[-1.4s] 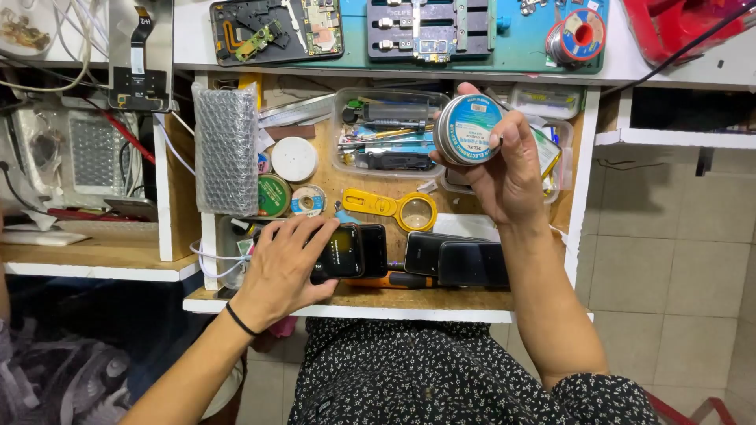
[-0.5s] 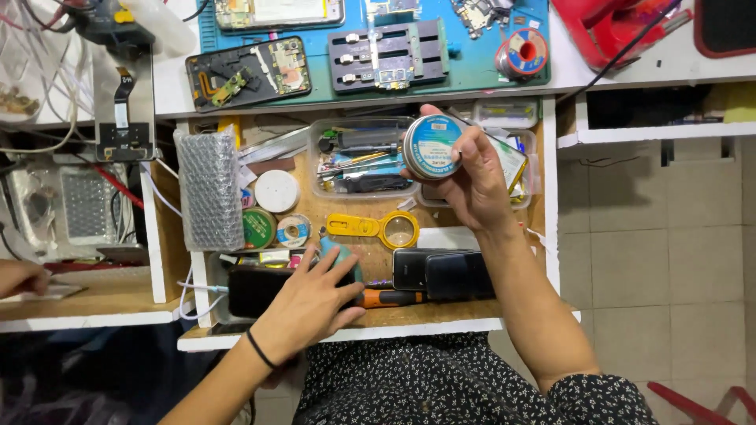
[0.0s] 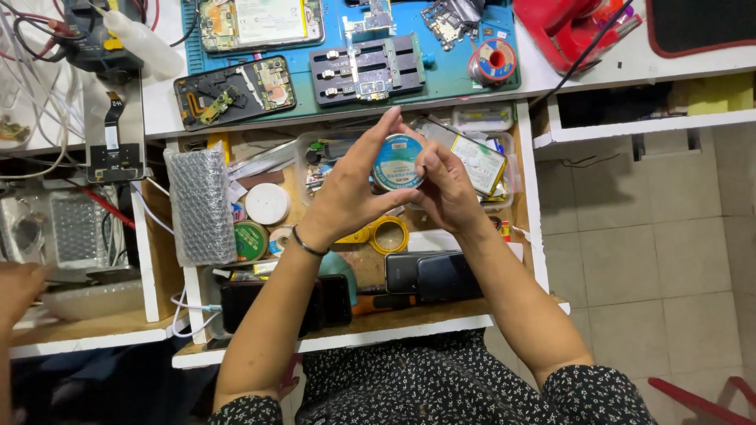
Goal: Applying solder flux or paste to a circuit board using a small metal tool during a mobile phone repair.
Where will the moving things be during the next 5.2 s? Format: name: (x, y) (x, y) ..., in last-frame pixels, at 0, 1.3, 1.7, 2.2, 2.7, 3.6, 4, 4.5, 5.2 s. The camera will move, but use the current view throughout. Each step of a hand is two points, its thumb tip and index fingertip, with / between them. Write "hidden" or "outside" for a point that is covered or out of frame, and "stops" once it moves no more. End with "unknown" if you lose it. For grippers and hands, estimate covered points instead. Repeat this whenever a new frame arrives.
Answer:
round metal tin of orange flux: (398, 164) (371, 153) (402, 166) (430, 139) (440, 135) (443, 136) (446, 134) (442, 136) (423, 144)
round metal tin lid with blue label and white inside: (399, 162) (358, 154) (372, 168) (335, 152) (358, 209) (363, 225) stops
curved metal tweezers: hidden hidden hidden hidden hidden hidden hidden (288, 96) (344, 102)
left hand: (419, 197)/(396, 107) (381, 186)/(358, 121) (400, 195)/(381, 133) (358, 175)/(315, 164) (365, 203)/(340, 156) (331, 186)/(350, 158) (327, 172)/(332, 174) (281, 156)/(316, 142) (343, 150)/(338, 118)
right hand: (431, 150)/(424, 168) (443, 158)/(430, 175) (438, 156)/(427, 170) (474, 130)/(458, 144) (485, 129)/(468, 142) (488, 129)/(471, 141) (493, 125)/(473, 139) (489, 128)/(470, 143) (465, 136)/(451, 149)

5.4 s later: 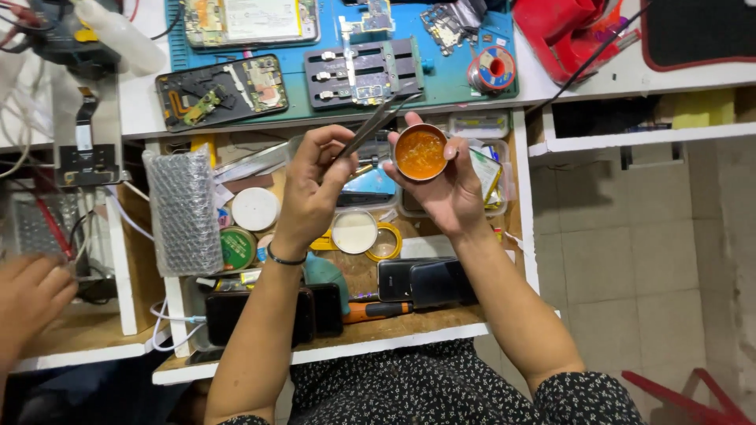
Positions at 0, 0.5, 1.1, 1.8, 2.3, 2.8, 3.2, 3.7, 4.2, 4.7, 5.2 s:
curved metal tweezers: (370, 128) (389, 149) (386, 164) (385, 165) (386, 167) (385, 161) (382, 162) (382, 164) (383, 164) (386, 164) (373, 155)
left hand: (349, 157)/(352, 131) (365, 161)/(373, 151) (373, 171)/(376, 174) (367, 171)/(374, 173) (368, 174)/(375, 175) (366, 169)/(372, 171) (364, 170)/(371, 172) (364, 170)/(369, 171) (366, 172)/(372, 174) (367, 172)/(372, 174) (359, 165)/(364, 166)

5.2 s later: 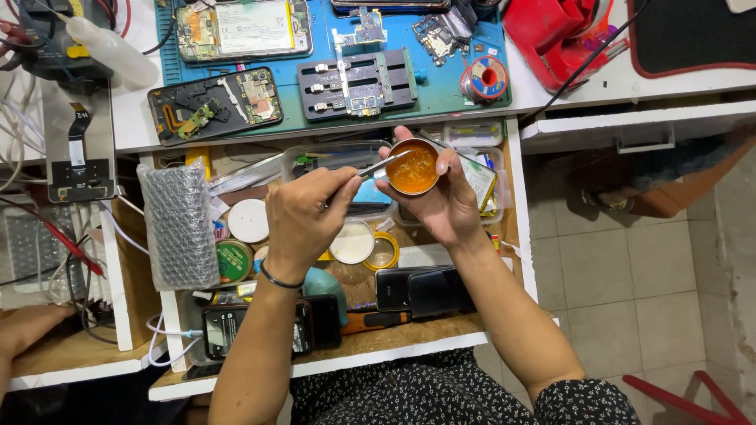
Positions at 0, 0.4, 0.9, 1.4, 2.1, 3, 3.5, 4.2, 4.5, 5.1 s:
curved metal tweezers: (370, 169) (378, 177) (383, 179) (381, 180) (380, 180) (374, 172) (373, 169) (380, 177) (378, 177) (358, 155)
left hand: (356, 179)/(361, 179) (363, 184)/(366, 187) (368, 187)/(373, 189) (367, 189)/(370, 190) (364, 188)/(371, 189) (361, 180)/(366, 180) (358, 176)/(365, 178) (365, 184)/(367, 187) (364, 182)/(366, 186) (344, 167)/(351, 169)

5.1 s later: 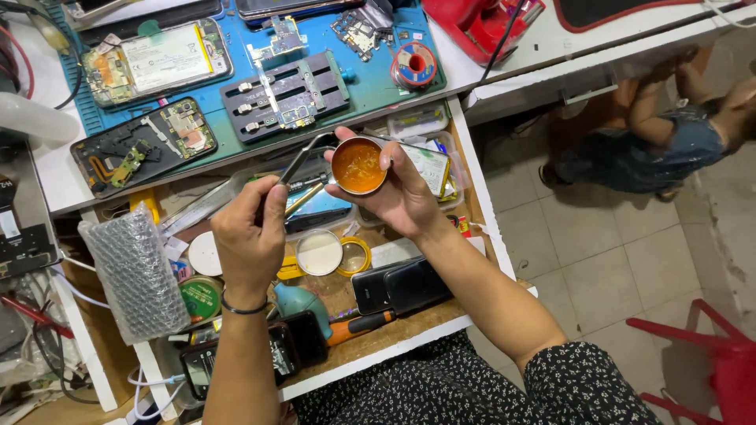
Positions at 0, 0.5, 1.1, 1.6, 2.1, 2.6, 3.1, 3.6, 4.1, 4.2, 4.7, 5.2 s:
round metal tin of orange flux: (359, 166) (356, 168) (366, 154) (382, 137) (382, 131) (384, 129) (386, 128) (383, 128) (383, 128) (383, 128) (382, 127) (388, 128)
curved metal tweezers: (289, 171) (281, 164) (254, 151) (265, 151) (274, 150) (278, 146) (257, 145) (268, 147) (276, 151) (277, 152) (274, 151) (268, 151)
left hand: (276, 187)/(286, 187) (267, 182)/(281, 181) (247, 173)/(258, 160) (260, 160)/(267, 154) (270, 160)/(271, 149) (264, 164)/(266, 154) (253, 158)/(252, 145) (260, 158)/(262, 150) (271, 162)/(274, 154) (271, 163)/(274, 155) (268, 163)/(270, 156) (264, 159)/(264, 156)
right hand: (395, 150)/(386, 167) (394, 151)/(385, 169) (403, 138)/(393, 156) (420, 121)/(407, 138) (420, 116)/(406, 135) (424, 113)/(410, 132) (424, 112)/(411, 130) (420, 113)/(408, 131) (421, 113)/(409, 131) (420, 112)/(409, 131) (420, 112)/(409, 132) (429, 110)/(416, 128)

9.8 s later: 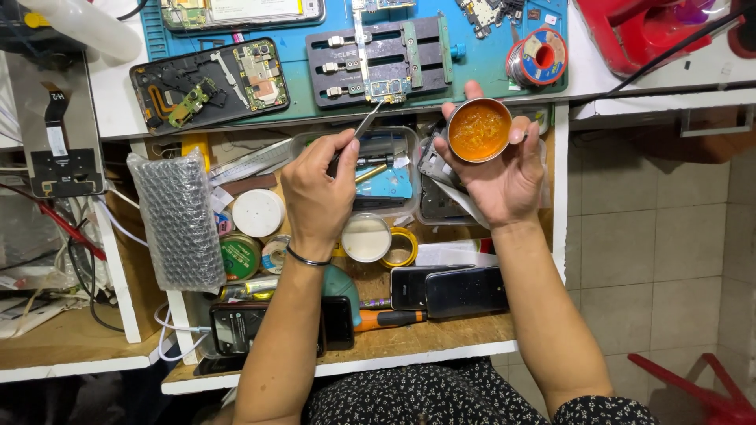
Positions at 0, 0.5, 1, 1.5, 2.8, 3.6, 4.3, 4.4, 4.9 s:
left hand: (352, 142)/(355, 132) (352, 143)/(355, 133) (354, 143)/(358, 133) (351, 142)/(354, 132) (356, 148)/(361, 145) stops

